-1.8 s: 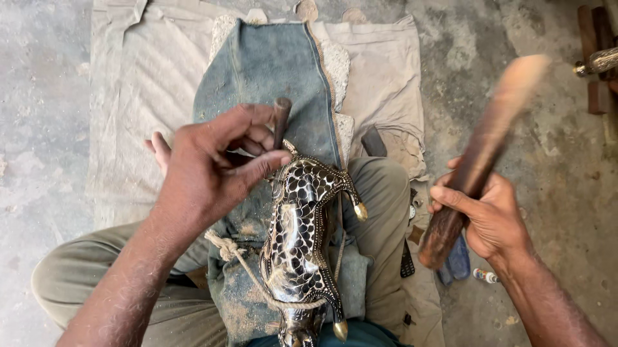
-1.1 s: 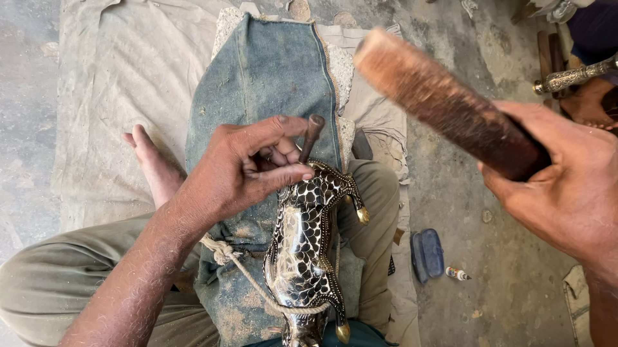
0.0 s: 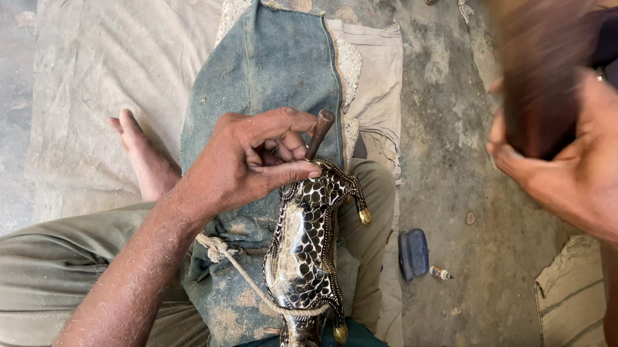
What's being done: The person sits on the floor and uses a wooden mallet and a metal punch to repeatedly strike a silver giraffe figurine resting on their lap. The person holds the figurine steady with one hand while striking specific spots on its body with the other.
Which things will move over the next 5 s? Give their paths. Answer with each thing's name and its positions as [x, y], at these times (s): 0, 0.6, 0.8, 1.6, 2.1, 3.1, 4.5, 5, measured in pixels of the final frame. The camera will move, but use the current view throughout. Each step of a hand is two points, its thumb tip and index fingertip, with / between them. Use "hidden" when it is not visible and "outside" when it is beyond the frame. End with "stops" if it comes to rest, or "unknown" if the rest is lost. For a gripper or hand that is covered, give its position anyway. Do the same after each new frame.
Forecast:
wooden mallet stick: [546, 77] [451, 88] [435, 100] [427, 120] [462, 76] [431, 118] [441, 107] [435, 112]
metal punch: [318, 135] [313, 134] [314, 135] [292, 130] [308, 116] [325, 127] stops
left hand: [314, 176]/[321, 129] [311, 172]/[318, 125] [315, 174]/[319, 127] [306, 167]/[308, 119] [314, 153]/[310, 112] [321, 167]/[332, 120] stops
right hand: [485, 133]/[476, 88] [500, 145]/[486, 102] [492, 145]/[467, 107] [509, 147]/[486, 113] [484, 148]/[491, 102] [480, 146]/[479, 112] [487, 143]/[478, 110] [483, 136]/[480, 106]

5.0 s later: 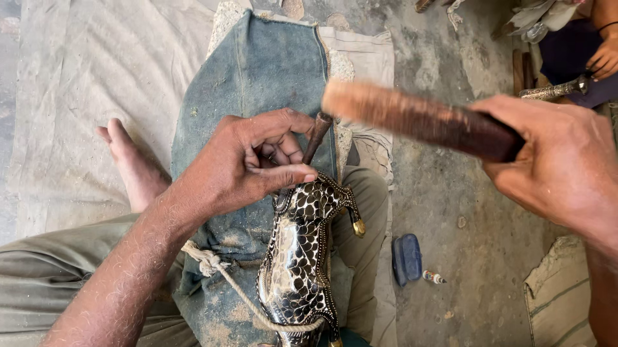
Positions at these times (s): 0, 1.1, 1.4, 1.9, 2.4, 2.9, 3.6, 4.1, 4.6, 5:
wooden mallet stick: [427, 120] [437, 101] [481, 71] [404, 133] [354, 206] [334, 198] [364, 155] [400, 148] [417, 158] [361, 163]
metal punch: [316, 138] [319, 135] [318, 132] [285, 138] [204, 144] [287, 147] [300, 150] [302, 156] stops
left hand: [312, 180]/[320, 130] [314, 177]/[323, 127] [313, 170]/[321, 120] [286, 172]/[292, 130] [224, 181]/[212, 157] [288, 185]/[288, 148] [295, 186]/[304, 141] [294, 191]/[303, 151] [288, 190]/[303, 149] [290, 188]/[303, 149]
right hand: [474, 145]/[470, 115] [479, 149]/[468, 126] [469, 146]/[469, 120] [470, 164]/[451, 141] [337, 238]/[344, 221] [324, 239]/[330, 219] [380, 201]/[383, 176] [388, 195]/[393, 166] [392, 187]/[403, 164] [382, 209]/[378, 175]

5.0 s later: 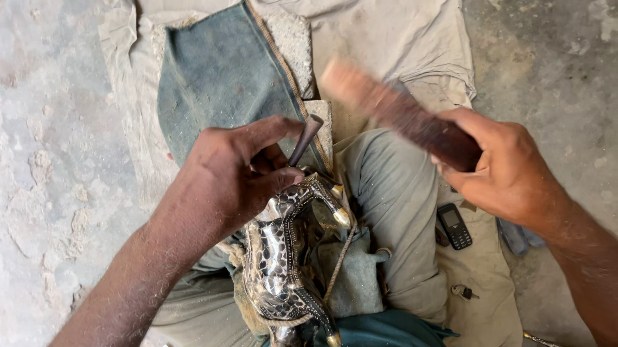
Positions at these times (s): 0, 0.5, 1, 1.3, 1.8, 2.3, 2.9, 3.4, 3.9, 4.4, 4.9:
wooden mallet stick: [408, 118] [407, 126] [409, 127] [427, 96] [469, 85] [536, 86] [480, 144] [439, 86] [434, 109] [468, 83] [481, 85]
metal punch: [304, 141] [307, 141] [306, 142] [306, 140] [309, 138] [310, 136] [282, 133] [298, 128] [300, 128] [301, 128] [290, 124]
left hand: [297, 176]/[306, 132] [298, 175]/[305, 135] [298, 175]/[309, 129] [298, 171]/[308, 131] [297, 170]/[310, 126] [298, 173]/[307, 135] [286, 176]/[277, 142] [295, 167]/[299, 126] [293, 165]/[297, 132] [297, 162]/[297, 128] [291, 166]/[286, 129]
right hand: [447, 167]/[434, 127] [453, 163]/[435, 135] [449, 169]/[440, 137] [448, 159]/[443, 127] [449, 150]/[459, 116] [467, 136]/[483, 117] [450, 190]/[448, 132] [442, 164]/[447, 104] [448, 158]/[428, 115] [440, 139]/[445, 93] [446, 147]/[456, 112]

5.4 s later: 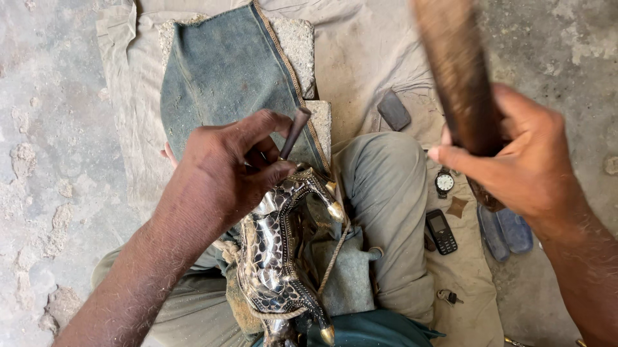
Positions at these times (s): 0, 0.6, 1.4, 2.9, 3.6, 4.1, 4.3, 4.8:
wooden mallet stick: [466, 96] [478, 98] [396, 177] [422, 161] [426, 160] [433, 160] [437, 161] [605, 126]
metal punch: [294, 133] [297, 132] outside [248, 273] [259, 252] [276, 242] [286, 231] [307, 233]
left hand: [290, 164]/[292, 136] [292, 163]/[295, 137] outside/[319, 330] [274, 290]/[257, 281] [279, 269]/[265, 256] [292, 261]/[279, 232] [298, 255]/[287, 224] [307, 261]/[306, 216]
right hand: [437, 155]/[446, 121] [439, 156]/[448, 132] [382, 202]/[397, 168] [401, 180]/[415, 150] [408, 183]/[421, 153] [414, 184]/[427, 156] [417, 185]/[429, 156] [491, 217]/[502, 193]

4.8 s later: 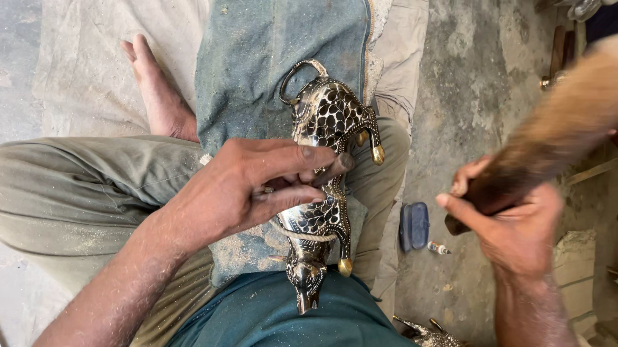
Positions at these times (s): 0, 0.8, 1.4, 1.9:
wooden mallet stick: [541, 145] [450, 177] [449, 167] [460, 136]
right hand: [447, 200]/[463, 181] [503, 193]/[499, 156] [487, 186]/[496, 156] [483, 186]/[487, 151]

